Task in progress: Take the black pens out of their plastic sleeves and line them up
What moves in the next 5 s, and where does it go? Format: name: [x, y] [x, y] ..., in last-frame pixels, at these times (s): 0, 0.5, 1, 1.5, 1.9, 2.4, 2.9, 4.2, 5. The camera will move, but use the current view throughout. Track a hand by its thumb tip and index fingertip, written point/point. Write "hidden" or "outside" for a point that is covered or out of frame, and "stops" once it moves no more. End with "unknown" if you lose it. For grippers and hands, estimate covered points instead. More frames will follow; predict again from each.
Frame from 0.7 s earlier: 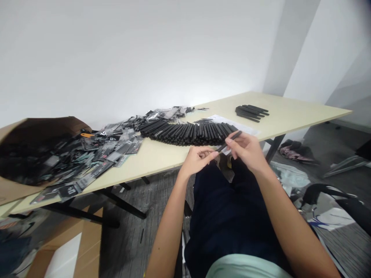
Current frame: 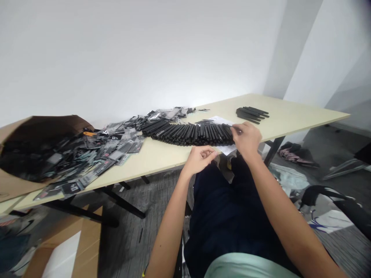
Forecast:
black pen: [238, 130] [231, 133] hidden hidden hidden hidden hidden hidden hidden
black pen: hidden hidden hidden hidden hidden [243, 119] [243, 120] [244, 124] [228, 145]
black pen: hidden hidden hidden hidden hidden [244, 116] [244, 118] [245, 120] [251, 124]
right hand: [233, 127]/[232, 127] [223, 129]/[223, 131] [238, 126]/[237, 127] [253, 121]/[254, 117] [250, 122]/[253, 118] [251, 121]/[253, 121] [251, 123]/[253, 125] [247, 127]/[249, 128] [232, 138]/[228, 135]

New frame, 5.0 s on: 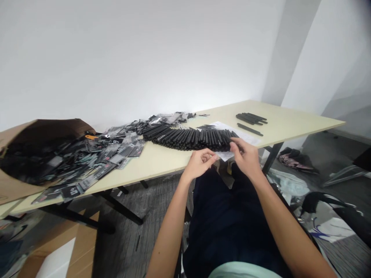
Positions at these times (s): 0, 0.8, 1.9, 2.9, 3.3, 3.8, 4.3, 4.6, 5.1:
black pen: [227, 150] [212, 156] [215, 157] [217, 158] [217, 158] [219, 159] [221, 160] [217, 158] [217, 160]
left hand: [219, 156]/[216, 158] [217, 155]/[214, 160] [217, 160]/[219, 156] [218, 158]/[216, 158] [218, 158]/[216, 160] [216, 157]/[215, 158] [215, 156]/[215, 152] [218, 160]/[215, 158] [216, 157]/[213, 165]
right hand: [232, 143]/[228, 140] [217, 156]/[211, 155] [218, 160]/[216, 158] [223, 160]/[223, 163] [222, 160]/[220, 164] [223, 161]/[221, 163] [222, 162]/[219, 162] stops

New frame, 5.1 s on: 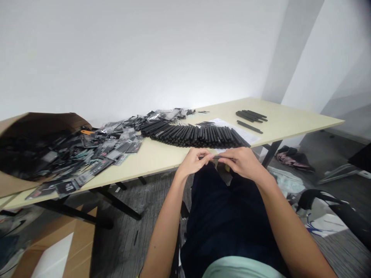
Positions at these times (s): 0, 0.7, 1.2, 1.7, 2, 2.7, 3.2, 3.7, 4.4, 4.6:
left hand: [216, 155]/[212, 162] [218, 158]/[213, 163] [218, 156]/[212, 167] [218, 156]/[212, 166] [221, 162]/[216, 161] [221, 163]/[215, 162] [220, 161]/[217, 163] [220, 167]/[215, 165] stops
right hand: [219, 158]/[218, 162] [218, 161]/[218, 162] [218, 159]/[222, 166] [221, 160]/[221, 159] [220, 161]/[221, 159] [220, 161]/[221, 161] [219, 161]/[221, 161] [218, 166]/[217, 165] [220, 167]/[219, 170] [220, 167]/[218, 169]

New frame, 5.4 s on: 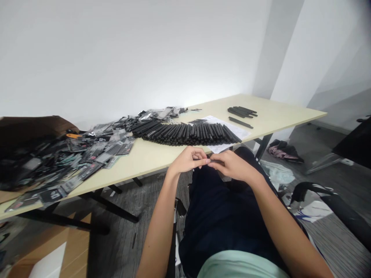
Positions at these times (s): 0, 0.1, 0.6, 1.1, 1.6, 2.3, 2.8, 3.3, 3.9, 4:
black pen: [209, 161] [209, 161] [207, 156] [206, 155] [206, 154] [207, 154] [209, 151] [207, 152] [204, 152] [204, 152]
left hand: [212, 162]/[207, 163] [212, 162]/[207, 163] [212, 162]/[202, 163] [211, 160]/[200, 163] [209, 159]/[200, 163] [210, 159]/[201, 163] [210, 149]/[205, 159] [209, 148]/[200, 159] stops
right hand: [209, 164]/[213, 168] [209, 165]/[214, 169] [208, 165]/[216, 169] [207, 164]/[216, 167] [205, 164]/[214, 170] [206, 164]/[214, 170] [208, 155]/[209, 158] [211, 152]/[209, 154] [207, 151]/[210, 158] [207, 152]/[210, 157]

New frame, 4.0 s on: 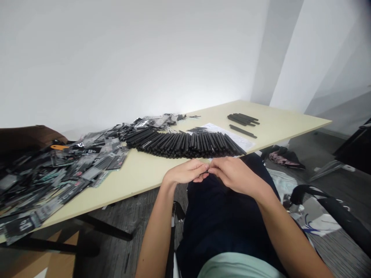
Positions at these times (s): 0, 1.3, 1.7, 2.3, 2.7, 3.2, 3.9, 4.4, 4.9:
thin pale pen refill: hidden hidden [225, 159] [223, 161] [224, 163] [224, 161] [227, 141] [205, 126] [199, 129]
left hand: [213, 165]/[204, 178] [213, 162]/[203, 175] [214, 164]/[203, 176] [216, 168]/[208, 177] [214, 169]/[207, 179] [215, 169]/[208, 179] [214, 171]/[205, 180] [214, 176]/[204, 181] [214, 177]/[204, 181]
right hand: [211, 168]/[214, 174] [214, 168]/[215, 170] [242, 156]/[241, 160] [233, 160]/[232, 164] [235, 163]/[235, 166] [239, 161]/[237, 162] [237, 136]/[237, 139] [214, 123]/[213, 124] [208, 128]/[207, 127]

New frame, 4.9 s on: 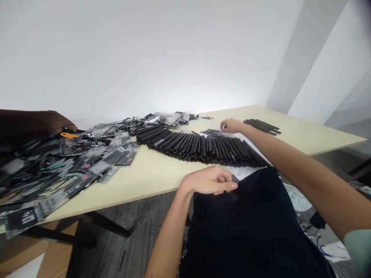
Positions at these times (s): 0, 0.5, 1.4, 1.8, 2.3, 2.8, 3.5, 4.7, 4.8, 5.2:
black pen: [232, 181] [232, 180] [232, 180] [229, 174] [229, 168] [227, 166] [228, 172] [236, 171] [236, 171] [244, 167]
thin dark pen refill: hidden [215, 129] [216, 124] [235, 128] [250, 163] [253, 164] [250, 168] hidden hidden hidden
left hand: [244, 191]/[227, 192] [244, 191]/[227, 192] [244, 189]/[226, 191] [237, 177]/[228, 185] [240, 170]/[231, 178] [242, 169]/[236, 169] [247, 176]/[238, 178] [246, 174]/[234, 182] [246, 173]/[234, 182] [241, 168]/[228, 179]
right hand: [224, 131]/[222, 130] [224, 132]/[223, 131] [230, 128]/[226, 129] [257, 135]/[249, 135] [276, 161]/[268, 161] [275, 163]/[267, 165] [269, 165]/[262, 168] [245, 171]/[246, 180] [244, 170]/[244, 177] [257, 159]/[249, 156]

